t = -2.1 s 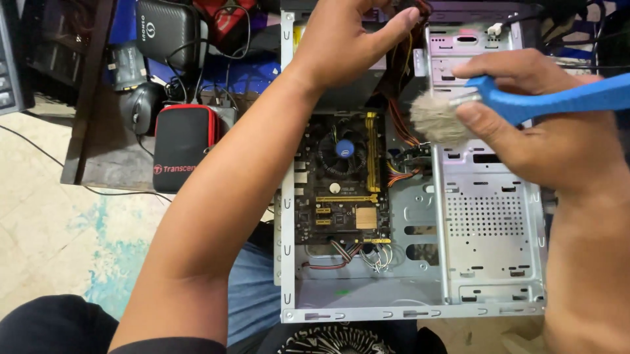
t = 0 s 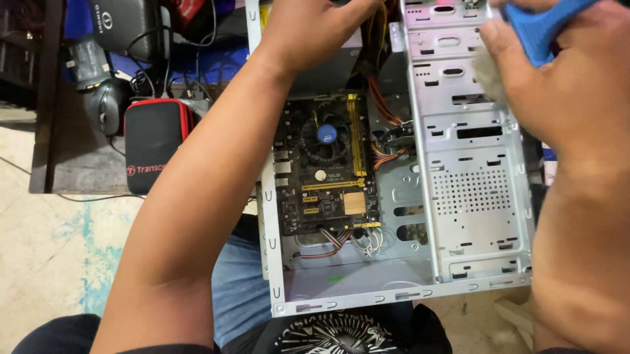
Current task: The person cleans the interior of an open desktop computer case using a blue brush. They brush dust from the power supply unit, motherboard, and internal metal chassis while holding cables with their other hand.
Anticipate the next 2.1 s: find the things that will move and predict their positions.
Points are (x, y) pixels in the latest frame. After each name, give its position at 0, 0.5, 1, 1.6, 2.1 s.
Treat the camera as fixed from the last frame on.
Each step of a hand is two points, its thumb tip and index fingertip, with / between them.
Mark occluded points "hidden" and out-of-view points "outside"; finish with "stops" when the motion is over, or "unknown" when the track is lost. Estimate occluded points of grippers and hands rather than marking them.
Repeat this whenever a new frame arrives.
blue-handled paintbrush: (532, 34) (510, 54) (540, 15) outside (520, 35)
right hand: (480, 29)/(488, 38) (473, 41)/(477, 36) outside outside (485, 26)/outside

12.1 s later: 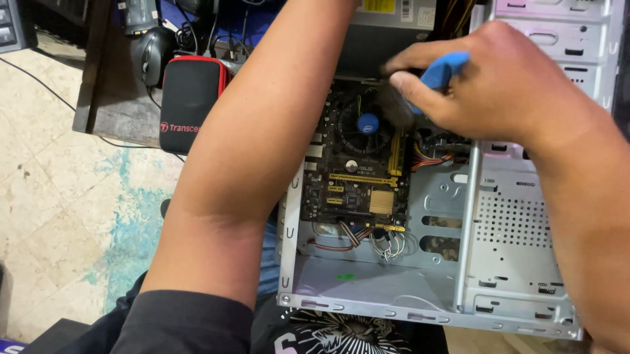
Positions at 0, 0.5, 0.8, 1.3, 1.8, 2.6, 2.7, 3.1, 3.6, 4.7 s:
blue-handled paintbrush: (431, 79) (425, 74) (418, 81) (422, 95) (384, 137) (379, 184) (383, 185) (375, 192) (382, 169) (414, 131)
right hand: (410, 84)/(399, 82) (398, 82)/(387, 74) (393, 87)/(380, 75) (392, 108)/(375, 92) (375, 158)/(356, 120) (367, 192)/(352, 173) (366, 193)/(354, 177) (364, 206)/(343, 190) (369, 189)/(344, 161) (395, 142)/(381, 127)

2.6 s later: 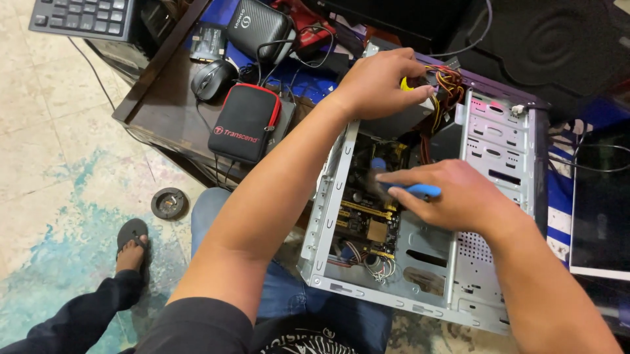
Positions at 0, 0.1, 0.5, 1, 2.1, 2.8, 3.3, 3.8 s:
blue-handled paintbrush: (404, 189) (408, 189) (402, 194) (415, 172) (427, 160) (423, 185) (426, 158) (416, 156)
bundle of multicolored power cables: (443, 84) (444, 83) (448, 85) (452, 85) (455, 86) (457, 88) stops
right hand: (396, 193)/(382, 181) (396, 193)/(384, 183) (394, 202)/(375, 191) (404, 185)/(388, 164) (416, 163)/(403, 155) (410, 193)/(391, 188) (412, 160)/(405, 149) (402, 160)/(418, 159)

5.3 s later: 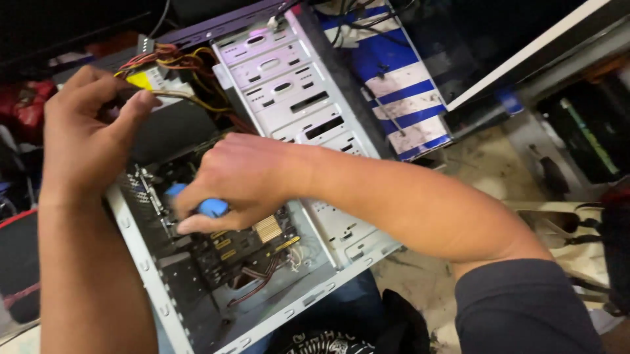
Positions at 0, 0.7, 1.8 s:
blue-handled paintbrush: (192, 201) (207, 201) (201, 209)
bundle of multicolored power cables: (172, 69) (158, 69) (164, 83)
right hand: (188, 223)/(217, 209) (196, 229)/(226, 208) (192, 238)/(206, 236)

